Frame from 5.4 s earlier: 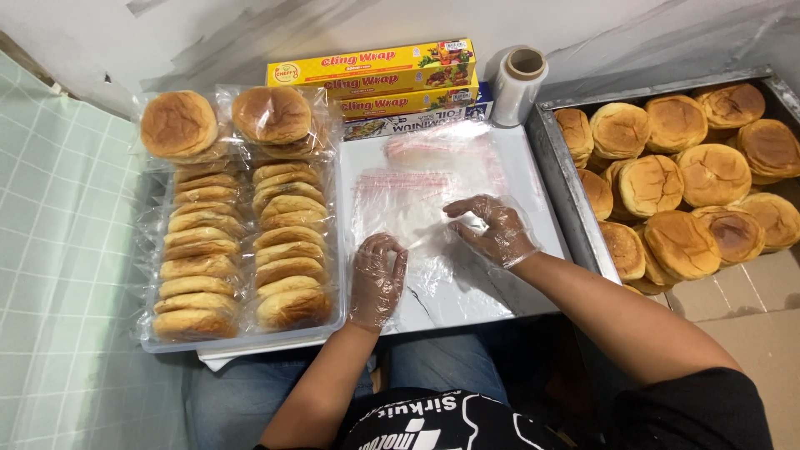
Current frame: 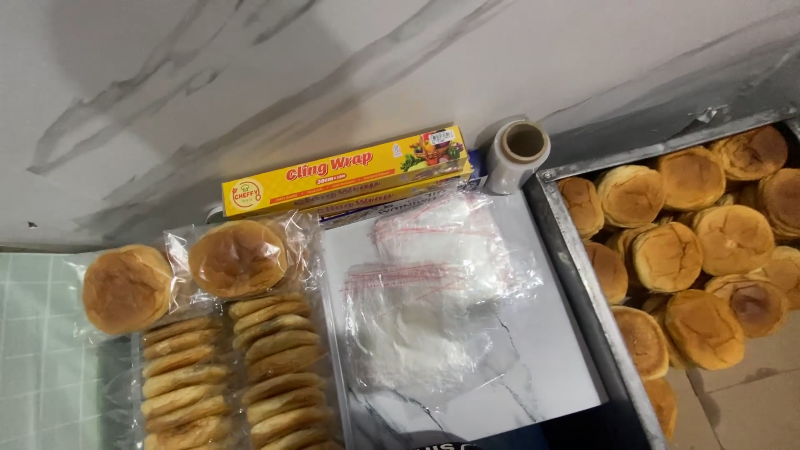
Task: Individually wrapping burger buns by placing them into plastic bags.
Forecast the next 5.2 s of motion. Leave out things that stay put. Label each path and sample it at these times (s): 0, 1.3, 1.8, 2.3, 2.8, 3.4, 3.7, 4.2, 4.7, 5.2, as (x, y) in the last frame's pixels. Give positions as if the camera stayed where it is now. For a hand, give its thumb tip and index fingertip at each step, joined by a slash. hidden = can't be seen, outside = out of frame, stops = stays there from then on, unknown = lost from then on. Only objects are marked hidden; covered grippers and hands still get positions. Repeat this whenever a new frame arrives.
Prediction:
clear plastic bag: (472, 283) (472, 283) (472, 283) (472, 283) (472, 283) (472, 283) (472, 279) (493, 285) (489, 311) (494, 319)

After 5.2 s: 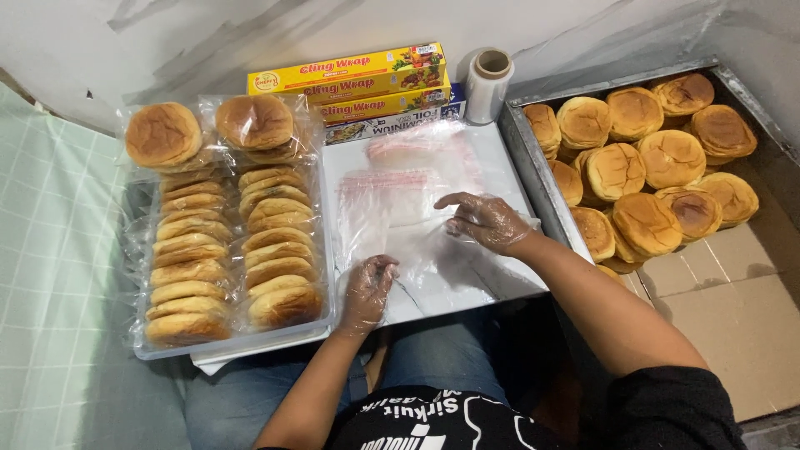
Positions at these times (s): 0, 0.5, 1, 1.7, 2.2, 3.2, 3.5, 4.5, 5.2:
clear plastic bag: (435, 255) (439, 272) (433, 263) (429, 256) (416, 241) (410, 241) (402, 236) (407, 242) (397, 249)
left hand: (391, 267)/(396, 264) (398, 275)/(398, 282) (393, 272)/(390, 276) (406, 285)/(404, 283) (388, 268)/(361, 243) (404, 260)/(399, 260) (402, 257)/(398, 262) (402, 265)/(406, 249) (441, 286)/(442, 266)
right hand: (448, 222)/(437, 206) (444, 233)/(442, 218) (454, 240)/(427, 211) (446, 254)/(422, 221) (457, 213)/(464, 183) (417, 273)/(410, 266) (409, 269)/(403, 256) (421, 274)/(398, 266) (409, 298)/(382, 257)

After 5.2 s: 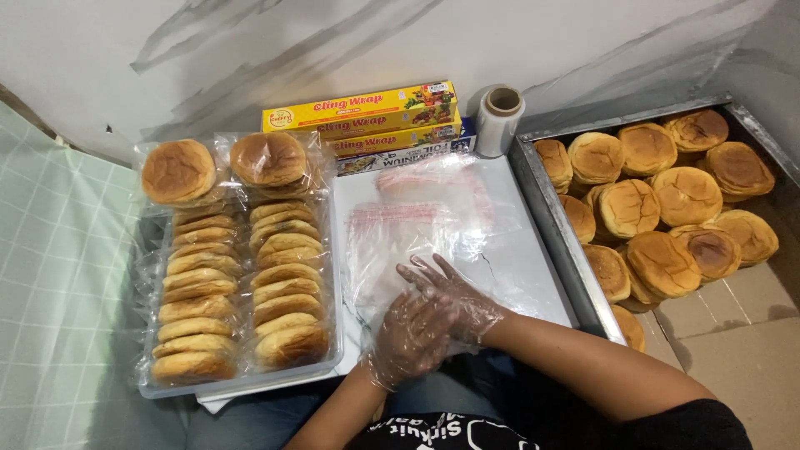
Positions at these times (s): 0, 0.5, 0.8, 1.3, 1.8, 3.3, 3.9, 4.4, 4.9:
clear plastic bag: (408, 285) (429, 283) (424, 280) (426, 277) (422, 276) (413, 287) (397, 278) (415, 276) (408, 285)
golden burger bun: (744, 235) (744, 235) (744, 235) (744, 235) (747, 232) (410, 296) (384, 291) (409, 282) (399, 293)
left hand: (453, 329)/(455, 311) (405, 317)/(403, 289) (398, 314)/(401, 288) (401, 309)/(407, 287) (400, 309)/(404, 285) (401, 323)/(405, 287) (442, 335)/(452, 307) (417, 303)/(369, 289) (427, 308)/(414, 270)
right hand: (419, 337)/(392, 294) (452, 325)/(431, 314) (702, 151)/(712, 140) (742, 284)/(766, 249) (753, 237)/(778, 260) (434, 304)/(428, 254) (428, 288)/(418, 268) (443, 268)/(426, 248) (428, 297)/(416, 254)

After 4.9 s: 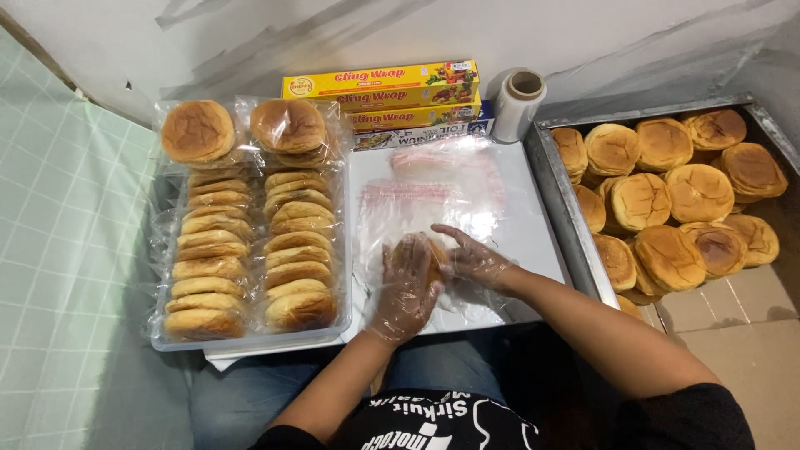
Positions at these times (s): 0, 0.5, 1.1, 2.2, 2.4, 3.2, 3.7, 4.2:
clear plastic bag: (422, 260) (446, 249) (430, 263) (430, 269) (432, 272) (425, 284) (426, 279) (420, 262)
golden burger bun: (421, 260) (450, 244) (427, 262) (427, 266) (429, 269) (422, 286) (423, 286) (417, 267)
left hand: (439, 284)/(429, 246) (424, 273)/(370, 238) (414, 268)/(391, 234) (398, 261)/(398, 245) (402, 261)/(401, 245) (395, 253)/(399, 262) (395, 252)/(396, 260) (375, 249)/(383, 251)
right hand: (442, 272)/(432, 230) (476, 235)/(466, 214) (465, 251)/(450, 215) (450, 259)/(445, 221) (453, 258)/(447, 221) (445, 277)/(435, 231) (476, 219)/(468, 212) (472, 291)/(439, 231)

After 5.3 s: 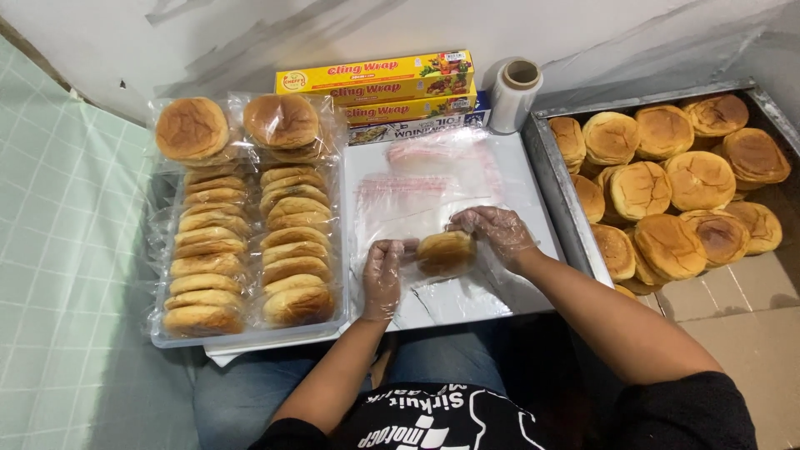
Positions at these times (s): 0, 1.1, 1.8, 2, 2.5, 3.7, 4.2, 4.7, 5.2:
clear plastic bag: (441, 254) (426, 245) (428, 243) (427, 243) (430, 244) (426, 235) (453, 216) (419, 286) (422, 293)
golden burger bun: (445, 252) (424, 240) (428, 241) (427, 241) (430, 243) (424, 234) (453, 213) (419, 285) (422, 293)
left hand: (396, 241)/(402, 242) (413, 290)/(415, 282) (407, 270)/(399, 279) (407, 272)/(398, 271) (407, 282)/(406, 275) (396, 273)/(386, 240) (400, 281)/(380, 243) (432, 291)/(426, 283) (430, 297)/(423, 283)
right hand: (461, 212)/(449, 215) (474, 251)/(464, 248) (461, 230)/(464, 234) (460, 229)/(464, 233) (460, 227)/(465, 230) (433, 257)/(418, 232) (467, 220)/(461, 199) (438, 281)/(424, 273) (434, 262)/(433, 254)

